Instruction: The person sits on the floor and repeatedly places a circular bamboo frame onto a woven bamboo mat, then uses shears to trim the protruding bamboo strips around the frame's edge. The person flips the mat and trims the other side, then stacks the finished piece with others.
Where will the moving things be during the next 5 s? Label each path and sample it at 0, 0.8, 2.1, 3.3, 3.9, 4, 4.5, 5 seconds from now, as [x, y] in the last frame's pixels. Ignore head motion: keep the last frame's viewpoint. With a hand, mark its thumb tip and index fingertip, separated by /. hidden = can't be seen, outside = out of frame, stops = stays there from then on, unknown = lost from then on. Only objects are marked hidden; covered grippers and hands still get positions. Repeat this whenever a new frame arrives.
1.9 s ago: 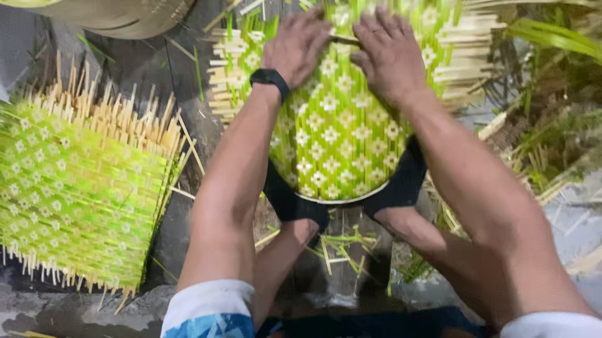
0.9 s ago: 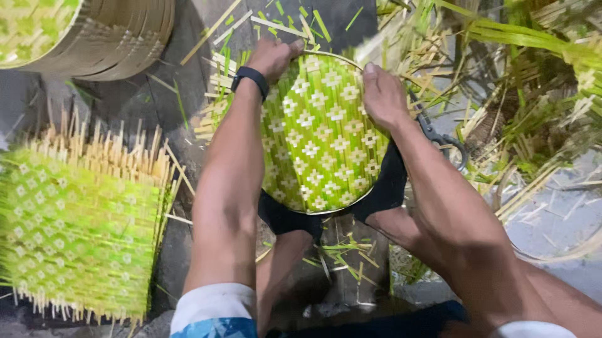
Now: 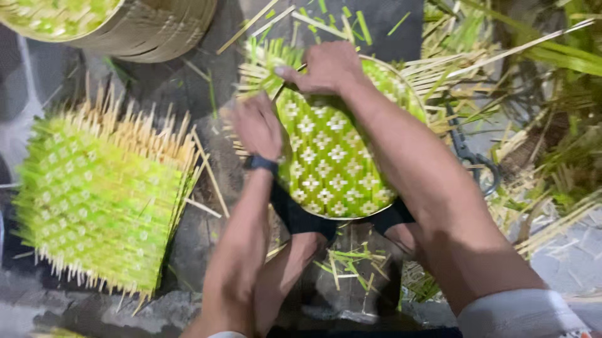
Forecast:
green woven bamboo mat (tray base): [337, 141] [341, 113] [354, 99] [399, 250] [413, 213] [387, 234] [405, 188] [399, 196]
circular bamboo frame: [343, 137] [342, 116] [354, 100] [367, 160] [352, 158] [348, 153] [331, 148] [331, 147]
round wooden mold: hidden hidden hidden [368, 163] [353, 160] [350, 155] [334, 150] [333, 149]
metal shears: [468, 161] [468, 161] [468, 161] hidden [461, 162] [464, 166] [451, 169] [442, 152]
left hand: [271, 85]/[264, 79] [248, 128]/[250, 129] [229, 146]/[223, 126] [343, 192]/[339, 160] [398, 144]/[349, 120] [394, 152]/[353, 118] [376, 165]/[361, 124] [374, 165]/[362, 124]
right hand: [283, 72]/[319, 76] [531, 134]/[535, 146] [479, 104]/[472, 94] [390, 163]/[371, 130] [470, 159]/[480, 147] [457, 172]/[474, 154] [448, 185]/[452, 178] [426, 166]/[428, 179]

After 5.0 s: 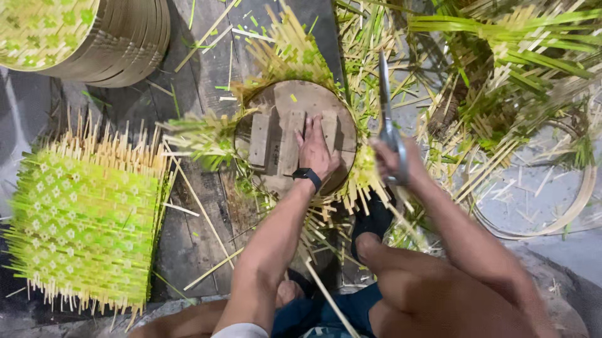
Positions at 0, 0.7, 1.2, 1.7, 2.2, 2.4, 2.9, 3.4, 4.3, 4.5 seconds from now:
green woven bamboo mat (tray base): [362, 178] [354, 195] [341, 209] [330, 214] [314, 221] [278, 227] [258, 207] [245, 194] [228, 154] [223, 136]
circular bamboo frame: [295, 141] [302, 137] [306, 140] [307, 140] [306, 142] [299, 142] [311, 143] [312, 147] stops
round wooden mold: [295, 141] [302, 137] [306, 140] [307, 140] [306, 142] [299, 142] [309, 143] [310, 147] stops
metal shears: [389, 131] [375, 114] [368, 111] [360, 103] [361, 102] [379, 110] [387, 111] [377, 112] [366, 94] [368, 103]
left hand: [335, 152]/[317, 116] [334, 162]/[332, 126] [327, 177]/[336, 140] [321, 179]/[340, 152] [311, 186]/[338, 162] [317, 182]/[316, 153] [343, 116]/[287, 125] [354, 134]/[297, 119] [357, 167]/[317, 119] [353, 176]/[319, 122]
right hand: [375, 144]/[380, 156] [378, 127]/[388, 112] [377, 124]/[394, 108] [382, 113]/[395, 100] [383, 104]/[387, 103] [397, 106]/[400, 104] [383, 117]/[382, 115] [389, 120]/[401, 115] [380, 94]/[388, 97] [386, 96]/[394, 99]

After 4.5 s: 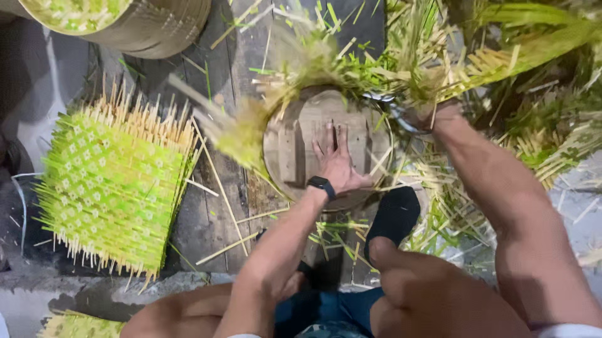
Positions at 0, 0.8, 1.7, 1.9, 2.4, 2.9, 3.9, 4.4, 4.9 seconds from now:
green woven bamboo mat (tray base): [245, 131] [277, 82] [335, 64] [351, 69] hidden hidden hidden hidden hidden
circular bamboo frame: [328, 148] [332, 146] [332, 147] [333, 149] [331, 152] [328, 151] [328, 150] [322, 148] [341, 138]
round wooden mold: [326, 148] [330, 146] [330, 147] [331, 149] [329, 152] [327, 151] [328, 150] [322, 148] [345, 141]
metal shears: [393, 105] [403, 118] [383, 96] [397, 100] [406, 104] [383, 102] [485, 135] [560, 159] [511, 93]
trimmed woven bamboo offcut: [461, 70] [461, 70] [461, 70] [461, 70] [461, 70] [461, 70] [441, 59] [534, 33] [526, 16]
left hand: [371, 180]/[341, 123] [351, 192]/[359, 143] [337, 102]/[291, 136] [345, 112]/[292, 133] [362, 123]/[305, 118] [370, 138]/[316, 113] [373, 159]/[347, 114] [365, 132]/[352, 106] [425, 24]/[409, 7]
right hand: [412, 99]/[421, 103] [415, 99]/[417, 103] [427, 113]/[428, 90] [441, 100]/[438, 108] [432, 101]/[431, 101] [433, 103]/[441, 98] [458, 57]/[452, 69] [549, 167]/[561, 176] [476, 95]/[493, 100]

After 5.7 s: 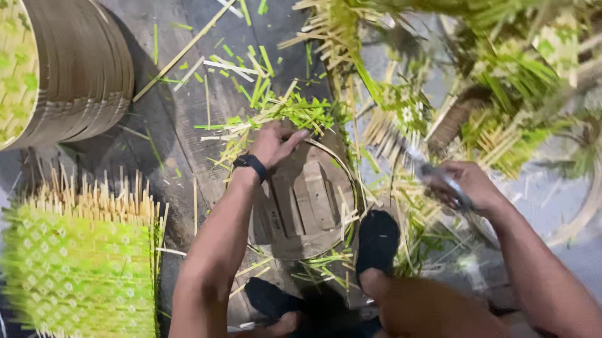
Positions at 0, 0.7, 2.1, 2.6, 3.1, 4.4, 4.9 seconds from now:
green woven bamboo mat (tray base): hidden hidden hidden hidden hidden [196, 182] [270, 179]
circular bamboo frame: [296, 197] [298, 214] [296, 193] [305, 171] [291, 171] [193, 191] [269, 182]
round wooden mold: [296, 197] [299, 213] [298, 191] [306, 168] [293, 167] [362, 222] [331, 254]
metal shears: [431, 173] [411, 165] [405, 172] stops
left hand: [305, 137]/[297, 139] [300, 144]/[298, 138] [243, 155]/[241, 160] [254, 204]/[253, 209] [287, 228]/[284, 232] [77, 205]/[107, 211] [180, 159]/[186, 163]
right hand: [425, 179]/[432, 181] [413, 185]/[426, 175] [356, 212]/[370, 201] [365, 188]/[371, 181] [355, 186]/[360, 187] [414, 228]/[379, 211] [364, 210]/[356, 203]

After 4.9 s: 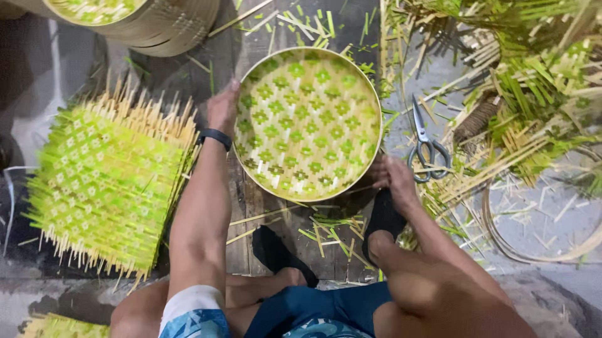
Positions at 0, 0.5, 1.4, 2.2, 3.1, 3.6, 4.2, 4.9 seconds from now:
green woven bamboo mat (tray base): [307, 124] [326, 108] outside outside outside outside hidden hidden
circular bamboo frame: [307, 124] [326, 108] outside outside outside outside hidden hidden
round wooden mold: [348, 199] [336, 174] [313, 125] stops
square green woven bamboo mat: [108, 183] [108, 183] [108, 183] [108, 183] [108, 183] [108, 183] [111, 188] [125, 190]
left hand: [237, 83]/[238, 93] [365, 175]/[362, 145] [160, 9]/outside [160, 8]/outside [159, 16]/[163, 5] [169, 63]/[154, 33] [175, 215]/[148, 205] [198, 215]/[182, 201]
right hand: [389, 157]/[380, 158] [380, 165]/[375, 170] [376, 197]/[379, 195] [378, 198]/[380, 196] [380, 197]/[382, 194] stops

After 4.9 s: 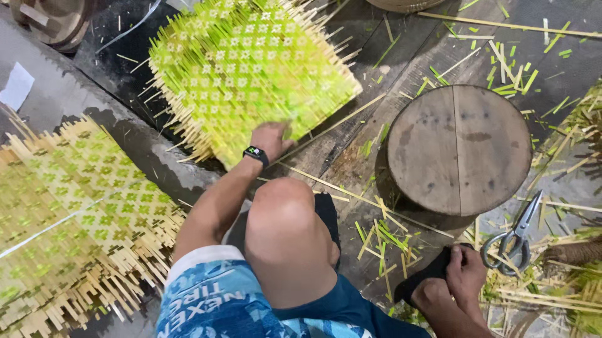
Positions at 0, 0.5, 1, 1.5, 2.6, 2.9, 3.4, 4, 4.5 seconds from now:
square green woven bamboo mat: [259, 75] [261, 73] [259, 77] [257, 76] [432, 142] [506, 171] [512, 157] [504, 148] [526, 148]
left hand: [293, 143]/[289, 121] [292, 152]/[272, 111] [264, 117]/[262, 118] [247, 136]/[222, 142] unknown
right hand: [456, 250]/[455, 248] [458, 248]/[456, 245] [458, 248]/[459, 245] [453, 251]/[455, 245] [574, 256]/[536, 230] [536, 229]/[531, 235] [530, 218]/[578, 235] [478, 199]/[522, 201] [479, 196]/[522, 199]

